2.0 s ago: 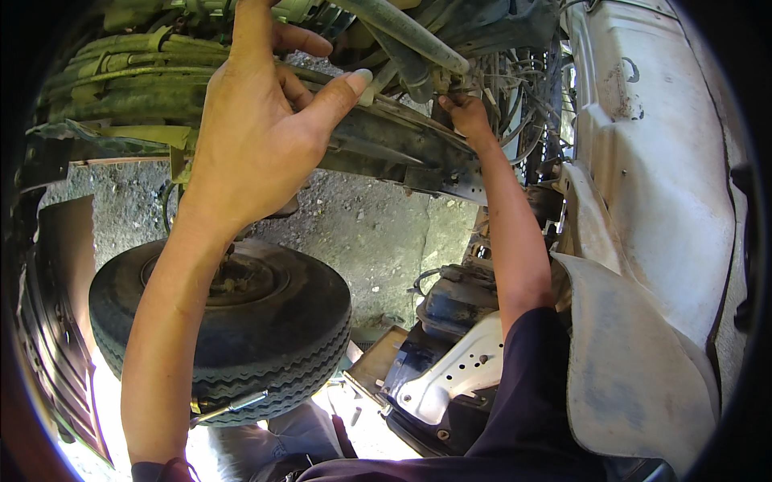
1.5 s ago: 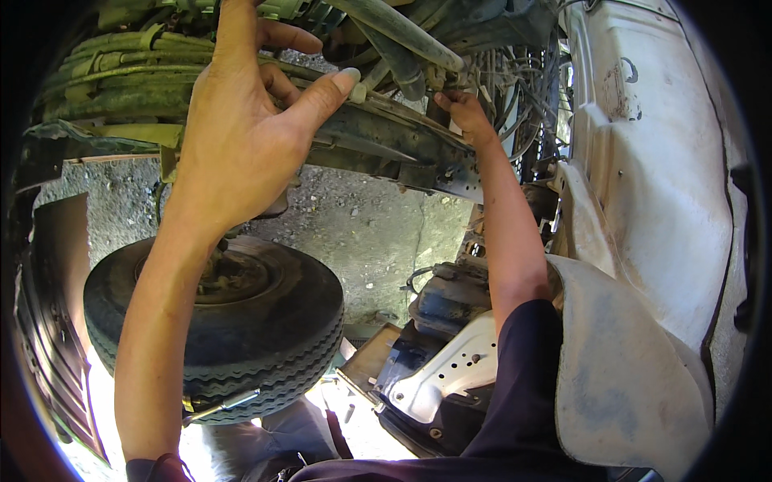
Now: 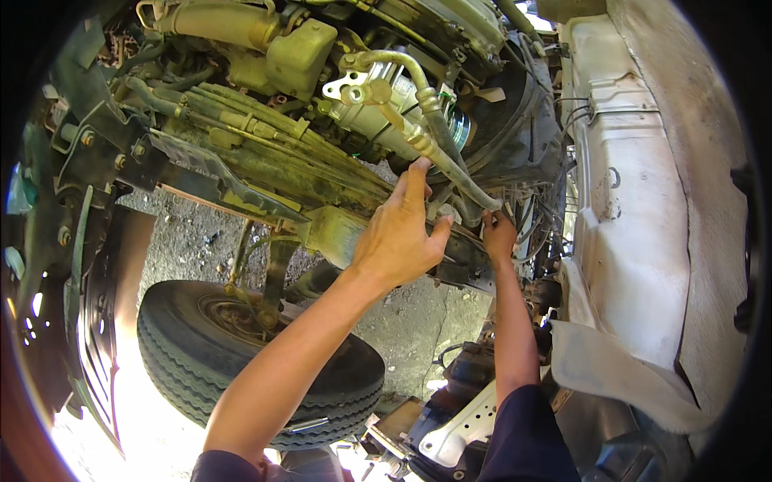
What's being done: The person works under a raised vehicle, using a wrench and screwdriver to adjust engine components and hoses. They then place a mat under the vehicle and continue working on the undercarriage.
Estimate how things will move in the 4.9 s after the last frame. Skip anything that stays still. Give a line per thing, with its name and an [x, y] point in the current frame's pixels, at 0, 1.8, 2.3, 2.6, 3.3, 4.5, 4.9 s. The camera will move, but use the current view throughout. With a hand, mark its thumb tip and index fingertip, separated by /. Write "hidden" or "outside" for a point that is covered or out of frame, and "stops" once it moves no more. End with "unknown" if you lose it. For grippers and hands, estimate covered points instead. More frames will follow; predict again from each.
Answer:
small silver ring wrench: hidden hidden [474, 163] [504, 136] [480, 144] hidden hidden
rubber A/C hose with metal end fitting: [463, 210] [482, 201] [440, 160] [415, 149] [399, 130] [360, 97] hidden
left hand: [442, 219]/[417, 163] [414, 184]/[407, 160] [388, 148]/[371, 143] [351, 133]/[338, 122] [343, 89]/[334, 79] [352, 74]/[350, 69] [325, 92]/[321, 96]
right hand: [484, 211]/[492, 214] [515, 226]/[512, 209] [475, 168]/[474, 158] [474, 130]/[467, 137] [466, 135]/[475, 145] [358, 84]/[412, 96] [376, 86]/[415, 90]

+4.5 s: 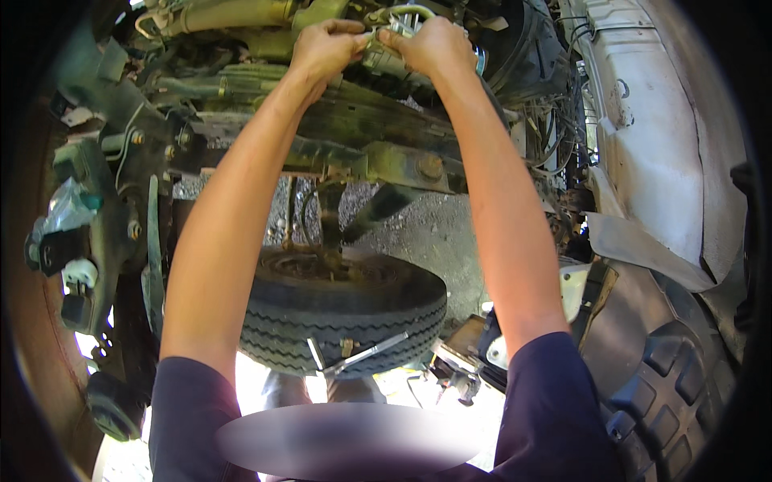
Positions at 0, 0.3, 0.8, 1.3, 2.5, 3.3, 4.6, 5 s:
small silver ring wrench: hidden hidden [377, 303] [232, 324] [184, 321] [404, 32] [370, 45] [408, 66]
left hand: [370, 28]/[365, 24] [356, 47]/[349, 51] [272, 296]/[262, 283] [272, 289]/[259, 277] [265, 268]/[254, 260] [272, 266]/[261, 256] [272, 269]/[262, 257] [275, 249]/[263, 239]
right hand: [378, 35]/[426, 37] [399, 35]/[432, 33] [365, 308]/[371, 300] [221, 325]/[213, 314] [171, 311]/[162, 284] [382, 44]/[383, 43] [366, 42]/[392, 42] [408, 67]/[426, 54]

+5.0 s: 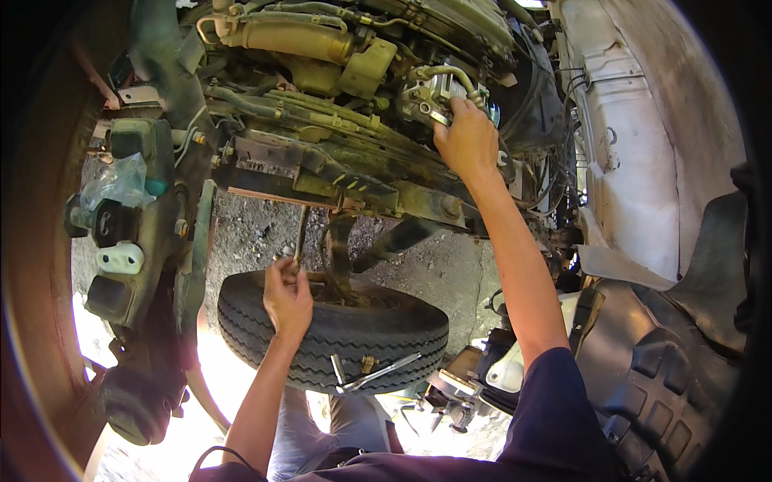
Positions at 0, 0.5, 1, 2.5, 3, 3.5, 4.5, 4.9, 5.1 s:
small silver ring wrench: [439, 117] [438, 116] [435, 112] [435, 167] [435, 167] [436, 157] [436, 160] [434, 166] [434, 167]
rubber A/C hose with metal end fitting: [439, 106] [447, 114] [442, 110] [453, 127] stops
left hand: [302, 269]/[291, 259] [421, 98]/[409, 87] [413, 89]/[413, 81] [425, 100]/[417, 86] [425, 100]/[415, 89] [415, 91]/[405, 79] [410, 93]/[406, 79] [411, 97]/[405, 86] [421, 102]/[415, 88]
right hand: [439, 119]/[454, 109] [441, 123]/[449, 118] [432, 115]/[444, 116] [434, 169]/[440, 173] [433, 170]/[440, 176] [434, 161]/[444, 157] [433, 165]/[440, 167] [433, 170]/[439, 173] [433, 171]/[440, 175]

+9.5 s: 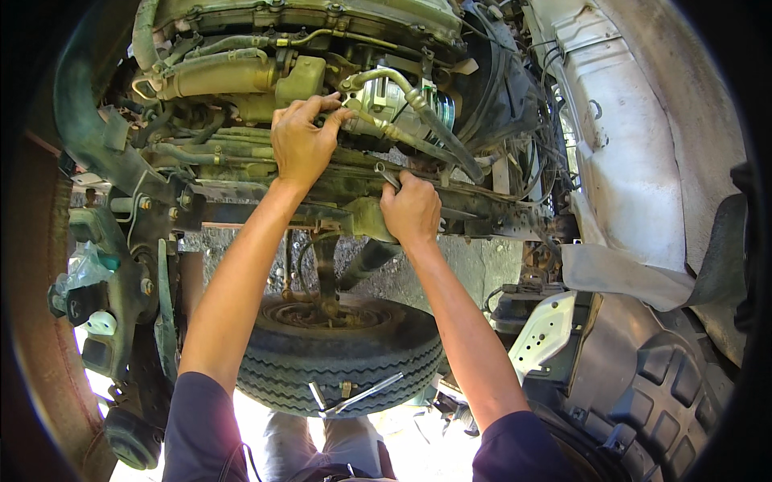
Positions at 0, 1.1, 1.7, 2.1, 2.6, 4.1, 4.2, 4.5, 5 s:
small silver ring wrench: [390, 178] [391, 177] [390, 177] [390, 176] [390, 176] [315, 294] [311, 309] [304, 358] [321, 366]
chrome ratchet with long socket: [362, 394] [362, 394] [362, 394] [362, 394] [362, 394] [362, 394] [362, 394] [365, 388] [372, 420]
left hand: [342, 112]/[339, 104] [338, 111]/[336, 102] [346, 110]/[342, 104] [350, 113]/[341, 103] [347, 113]/[341, 104] [310, 265]/[337, 271] [297, 275]/[324, 282] [340, 365]/[328, 351] [352, 386]/[349, 363]
right hand: [391, 184]/[400, 188] [391, 184]/[400, 187] [390, 184]/[399, 188] [391, 183]/[400, 188] [391, 183]/[400, 187] [333, 304]/[338, 286] [331, 326]/[335, 310] [342, 416]/[334, 403] [368, 434]/[346, 420]

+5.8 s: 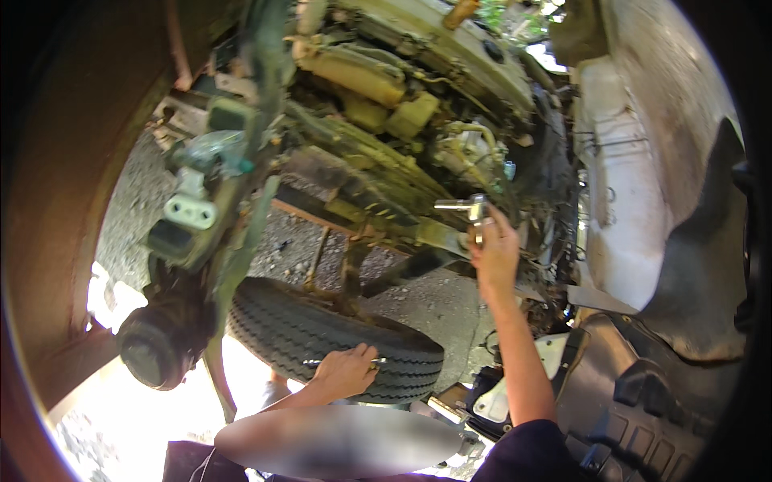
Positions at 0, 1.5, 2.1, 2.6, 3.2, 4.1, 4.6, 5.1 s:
small silver ring wrench: [344, 361] [314, 328] [317, 329] [322, 325] [326, 324] [331, 323] [327, 322] [329, 316]
chrome ratchet with long socket: [478, 223] [434, 190] [437, 194] [454, 197] [470, 200] [459, 191] [443, 196] [479, 201]
left hand: [376, 373]/[368, 358] [333, 321]/[324, 320] [335, 321]/[325, 322] [335, 321]/[326, 321] [334, 321]/[325, 321] [336, 321]/[326, 320] [333, 321]/[323, 320] [336, 313]/[326, 313]
right hand: [484, 221]/[477, 203] [457, 131]/[454, 142] [457, 130]/[457, 139] [448, 130]/[455, 141] [442, 137]/[454, 147] [466, 162]/[451, 184] [463, 159]/[444, 178] [492, 174]/[468, 208]

